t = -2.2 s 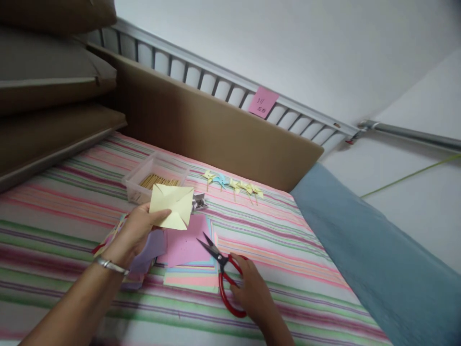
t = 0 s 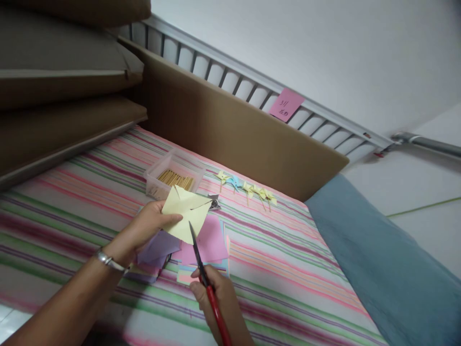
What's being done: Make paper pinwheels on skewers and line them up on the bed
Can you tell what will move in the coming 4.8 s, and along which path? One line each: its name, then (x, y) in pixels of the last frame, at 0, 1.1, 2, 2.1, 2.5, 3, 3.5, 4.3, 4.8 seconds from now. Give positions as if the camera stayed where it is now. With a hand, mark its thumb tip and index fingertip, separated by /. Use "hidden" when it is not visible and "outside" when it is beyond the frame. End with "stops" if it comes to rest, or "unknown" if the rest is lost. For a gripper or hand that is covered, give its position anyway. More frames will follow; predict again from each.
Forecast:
yellow paper square: (185, 212) (182, 211) (221, 262) (225, 253) (201, 222) (183, 205) (191, 212) stops
red-handled scissors: (206, 283) (206, 284) (254, 256) (256, 257) (236, 264) (211, 283) stops
left hand: (186, 217)/(187, 209) (184, 215)/(183, 209) (221, 252)/(224, 252) (225, 252)/(227, 250) (205, 228)/(203, 224) (188, 211)/(188, 211) (194, 219)/(194, 216) stops
right hand: (191, 281)/(190, 280) (196, 288)/(193, 284) (240, 256)/(241, 239) (244, 251)/(247, 237) (220, 258)/(223, 243) (198, 292)/(195, 279) (200, 285)/(196, 277) stops

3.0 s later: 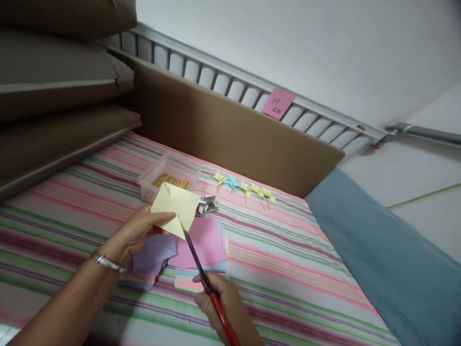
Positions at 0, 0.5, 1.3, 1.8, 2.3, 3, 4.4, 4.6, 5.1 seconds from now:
yellow paper square: (176, 209) (184, 216) (186, 218) (185, 217) (196, 250) (209, 246) (182, 221) stops
red-handled scissors: (207, 287) (210, 286) (209, 285) (209, 286) (248, 267) (235, 260) (209, 289) stops
left hand: (180, 215)/(182, 214) (187, 222)/(188, 219) (190, 222)/(191, 217) (188, 222)/(189, 218) (195, 254)/(198, 253) (216, 245)/(219, 239) (183, 226)/(186, 220) stops
right hand: (194, 297)/(191, 284) (195, 290)/(193, 282) (194, 289)/(192, 282) (193, 289)/(193, 284) (229, 267)/(235, 245) (221, 253)/(226, 241) (193, 295)/(191, 287) stops

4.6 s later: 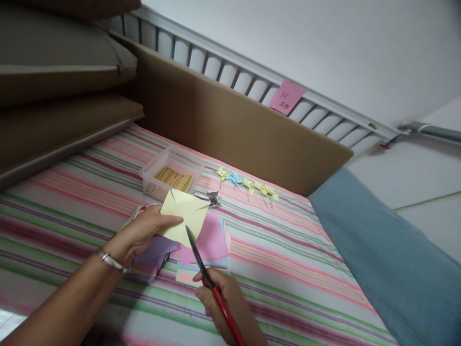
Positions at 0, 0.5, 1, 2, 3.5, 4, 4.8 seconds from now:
yellow paper square: (184, 216) (185, 216) (183, 215) (218, 249) (180, 218) (181, 218) (174, 212)
red-handled scissors: (211, 285) (210, 284) (208, 285) (247, 260) (205, 284) (206, 285) (211, 288)
left hand: (186, 220)/(189, 214) (186, 220)/(190, 214) (186, 219)/(187, 214) (218, 248)/(220, 245) (182, 222)/(186, 216) (182, 222)/(186, 216) (177, 217)/(181, 213)
right hand: (195, 290)/(193, 282) (192, 289)/(191, 283) (199, 291)/(194, 283) (234, 253)/(238, 240) (189, 286)/(187, 279) (189, 288)/(186, 282) (206, 295)/(197, 284)

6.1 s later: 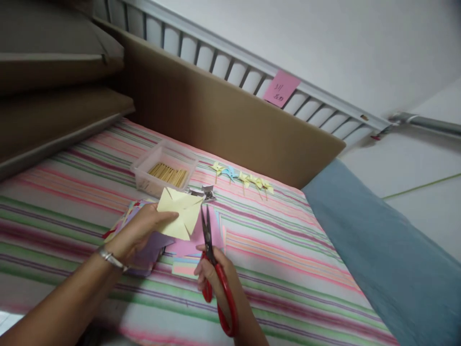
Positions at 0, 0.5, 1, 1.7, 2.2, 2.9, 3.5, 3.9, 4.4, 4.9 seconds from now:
yellow paper square: (179, 211) (170, 206) (173, 209) (173, 209) (172, 210) (178, 201) (205, 218) (212, 212) (207, 208) (184, 207)
red-handled scissors: (212, 266) (202, 275) (202, 275) (201, 274) (203, 281) (239, 257) stops
left hand: (184, 215)/(185, 210) (174, 210)/(175, 205) (178, 213)/(179, 208) (178, 213)/(179, 207) (176, 213)/(176, 208) (177, 210)/(181, 200) (193, 204)/(203, 204) (191, 207)/(198, 207) (195, 209)/(206, 213) (185, 208)/(190, 201)
right hand: (201, 257)/(197, 248) (183, 276)/(183, 271) (185, 278)/(183, 273) (183, 275)/(181, 273) (189, 286)/(185, 273) (223, 234)/(222, 221) (214, 215)/(211, 213) (222, 212)/(219, 209) (221, 220)/(213, 213) (219, 217)/(217, 207)

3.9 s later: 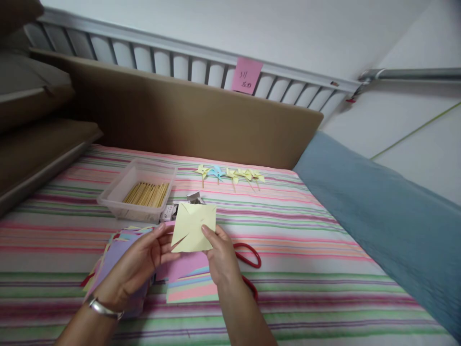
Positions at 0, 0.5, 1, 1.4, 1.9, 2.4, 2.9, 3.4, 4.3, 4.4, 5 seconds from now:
yellow paper square: (194, 227) (186, 225) (164, 229) (178, 234) (180, 259) (176, 244) (175, 245) (155, 230) (177, 227) (176, 227) (169, 229)
left hand: (170, 227)/(179, 225) (172, 231)/(186, 231) (165, 230)/(171, 219) (169, 230)/(180, 222) (181, 255)/(186, 253) (178, 243)/(184, 230) (178, 243)/(182, 233) (162, 229)/(163, 219) (170, 230)/(177, 223) (173, 232)/(179, 223) (173, 237)/(177, 229)
right hand: (203, 225)/(202, 221) (205, 233)/(195, 228) (204, 229)/(200, 218) (191, 233)/(190, 232) (193, 248)/(193, 246) (187, 238)/(189, 241) (188, 236)/(189, 240) (193, 238)/(186, 233) (195, 232)/(203, 219) (194, 232)/(203, 219) (187, 238)/(194, 227)

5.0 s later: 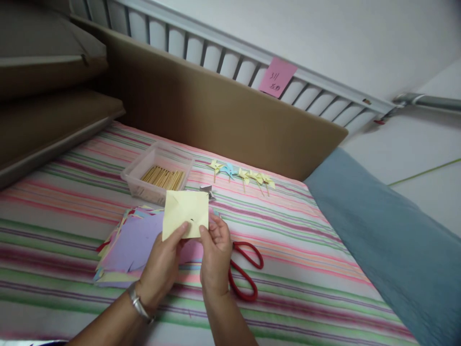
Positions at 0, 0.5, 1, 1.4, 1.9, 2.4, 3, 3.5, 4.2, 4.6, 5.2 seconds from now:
yellow paper square: (186, 214) (170, 211) (174, 214) (175, 213) (185, 219) (188, 222) (188, 228) (195, 234) (172, 216) (182, 222) (187, 227)
left hand: (191, 223)/(194, 216) (175, 214)/(176, 204) (177, 216)/(178, 206) (179, 216)/(179, 210) (186, 223)/(189, 216) (189, 226)/(194, 218) (190, 231)/(191, 228) (198, 236)/(199, 232) (172, 219)/(174, 218) (184, 228)/(184, 226) (192, 234)/(192, 230)
right hand: (202, 226)/(209, 217) (189, 235)/(180, 226) (188, 239)/(177, 236) (181, 239)/(176, 239) (187, 234)/(185, 239) (192, 230)/(191, 234) (194, 232)/(206, 208) (198, 232)/(203, 214) (191, 240)/(183, 233) (189, 236)/(186, 237) (192, 233)/(191, 237)

